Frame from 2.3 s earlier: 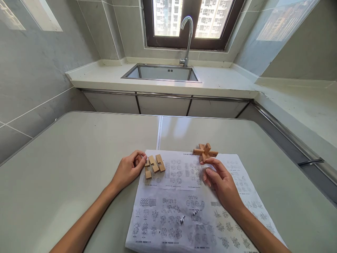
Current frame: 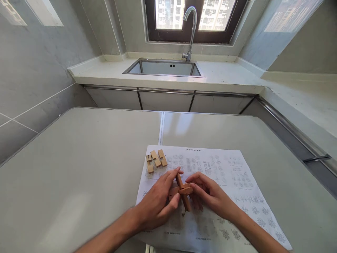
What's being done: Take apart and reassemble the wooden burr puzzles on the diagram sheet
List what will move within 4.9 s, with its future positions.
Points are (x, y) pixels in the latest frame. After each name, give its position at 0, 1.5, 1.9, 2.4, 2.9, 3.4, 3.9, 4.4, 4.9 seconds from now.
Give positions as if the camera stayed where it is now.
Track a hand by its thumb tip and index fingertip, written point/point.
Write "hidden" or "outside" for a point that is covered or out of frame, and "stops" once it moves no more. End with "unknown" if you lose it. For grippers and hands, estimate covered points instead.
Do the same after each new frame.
brown notched wooden puzzle piece: (181, 191) (186, 194) (189, 171) (191, 170) (188, 172) stops
brown wooden puzzle piece with closed slot: (185, 190) (175, 193) (181, 189) stops
left hand: (177, 197)/(184, 170) (183, 209)/(181, 172) (185, 209)/(178, 168) (185, 208)/(178, 169) (185, 209)/(179, 168) stops
right hand: (191, 184)/(186, 186) (198, 187)/(195, 188) (199, 171)/(198, 172) (201, 170)/(200, 171) (197, 173)/(197, 174) (196, 175)/(195, 174) stops

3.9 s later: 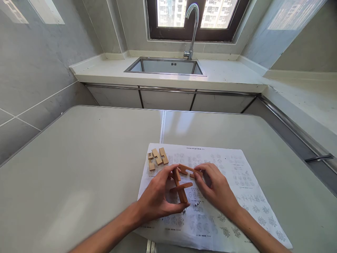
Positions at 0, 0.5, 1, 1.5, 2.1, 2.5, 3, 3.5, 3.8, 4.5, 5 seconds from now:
brown wooden puzzle piece with closed slot: (183, 186) (183, 186) (183, 186) (184, 188) (187, 194) (187, 194) (186, 194) (186, 197) stops
left hand: (187, 207)/(181, 167) (187, 207)/(180, 166) (187, 208)/(180, 167) (186, 205)/(184, 168) (188, 212)/(186, 171) (188, 214)/(186, 171) (187, 212)/(186, 172) (187, 207)/(184, 170) (186, 206)/(184, 170) (186, 205)/(184, 169) (187, 206)/(186, 172)
right hand: (197, 173)/(195, 172) (197, 173)/(195, 172) (197, 174)/(195, 172) (193, 196)/(182, 181) (192, 195)/(183, 194) (191, 196)/(184, 195) (192, 195)/(187, 196) (192, 196)/(189, 198) stops

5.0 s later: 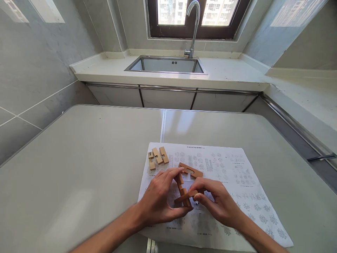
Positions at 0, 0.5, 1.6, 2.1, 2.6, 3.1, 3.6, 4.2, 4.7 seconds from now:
brown wooden puzzle piece with closed slot: (186, 196) (187, 197) (186, 196) (187, 196) (187, 197) (189, 200) (188, 201) (192, 199) (196, 198)
left hand: (188, 205)/(187, 171) (188, 206)/(187, 171) (187, 204)/(187, 170) (187, 204)/(188, 171) (189, 207)/(187, 173) (190, 206)/(187, 172) (190, 206)/(189, 172) (192, 213)/(188, 176) (181, 186)/(176, 195)
right hand: (193, 195)/(189, 199) (192, 198)/(190, 198) (191, 196)/(189, 197) (192, 196)/(190, 198) (190, 196)/(190, 200) (191, 199)/(191, 204) (192, 199)/(192, 204) (197, 197)/(197, 202) (199, 190)/(190, 189)

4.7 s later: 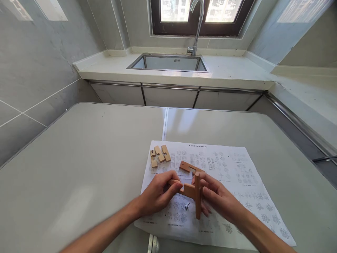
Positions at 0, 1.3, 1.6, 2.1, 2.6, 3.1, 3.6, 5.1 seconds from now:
brown wooden puzzle piece with closed slot: (197, 195) (200, 191) (200, 194) (209, 181) (198, 181) (197, 182) (195, 189) (195, 186)
brown notched wooden puzzle piece: (186, 190) (189, 191) (189, 192) (190, 187) (180, 177) (183, 184) (183, 191) (184, 190)
left hand: (183, 183)/(177, 192) (186, 188)/(179, 197) (187, 189)/(183, 197) (185, 186)/(181, 196) (180, 179)/(182, 170) (183, 186)/(186, 177) (185, 195)/(188, 195) (186, 198)/(189, 193)
right hand: (200, 188)/(191, 186) (201, 190)/(183, 183) (201, 190)/(183, 188) (208, 178)/(197, 180) (196, 176)/(197, 184) (196, 179)/(195, 167) (193, 182)/(190, 173) (194, 181)/(190, 174)

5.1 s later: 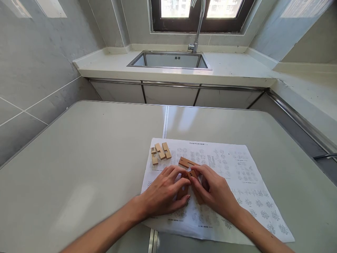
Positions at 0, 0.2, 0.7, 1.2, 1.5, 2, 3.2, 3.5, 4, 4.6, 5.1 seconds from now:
brown notched wooden puzzle piece: (189, 163) (189, 163) (189, 163) (189, 163) (189, 163) (189, 163) (189, 163) (190, 158) (190, 157) (208, 146) (216, 145)
brown wooden puzzle piece with closed slot: (195, 183) (195, 182) (195, 181) (194, 180) (194, 180) (196, 180) (193, 175) (190, 168) (192, 165) (208, 152) (216, 152)
brown notched wooden puzzle piece: (184, 187) (184, 187) (185, 188) (186, 191) (186, 191) (187, 192) (193, 194) (189, 180) (187, 173) (203, 157) (210, 154)
left hand: (186, 194)/(189, 189) (186, 192)/(188, 189) (186, 189)/(189, 189) (186, 188)/(189, 189) (186, 188)/(189, 190) (187, 189)/(189, 191) (183, 186)/(187, 192) stops
right hand: (194, 177)/(190, 171) (193, 177)/(190, 171) (193, 177)/(190, 171) (193, 178)/(188, 173) (193, 179)/(188, 172) (194, 179)/(190, 171) (189, 191)/(180, 179) (191, 181)/(184, 173) (191, 178)/(183, 166) (207, 162)/(203, 149) (213, 157)/(213, 146)

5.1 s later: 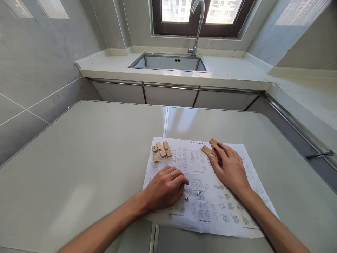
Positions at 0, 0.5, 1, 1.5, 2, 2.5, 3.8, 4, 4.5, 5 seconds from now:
brown notched wooden puzzle piece: (215, 143) (215, 143) (212, 144) (209, 145) (186, 166) (185, 170) (183, 161) (181, 164) (180, 163) (183, 163)
brown wooden puzzle piece with closed slot: (214, 151) (217, 151) (214, 152) (211, 153) (194, 175) (192, 178) (188, 169) (190, 169) (190, 170) (190, 172)
brown notched wooden puzzle piece: (209, 153) (210, 152) (207, 154) (205, 156) (193, 185) (191, 189) (189, 182) (191, 185) (194, 183) (201, 164)
left hand: (182, 183)/(186, 186) (182, 184)/(186, 187) (181, 183)/(185, 188) (182, 183)/(186, 187) (184, 182)/(187, 183) (181, 178)/(187, 172) (177, 171)/(183, 165) (179, 173)/(180, 163) (178, 173)/(186, 166) (182, 182)/(190, 178)

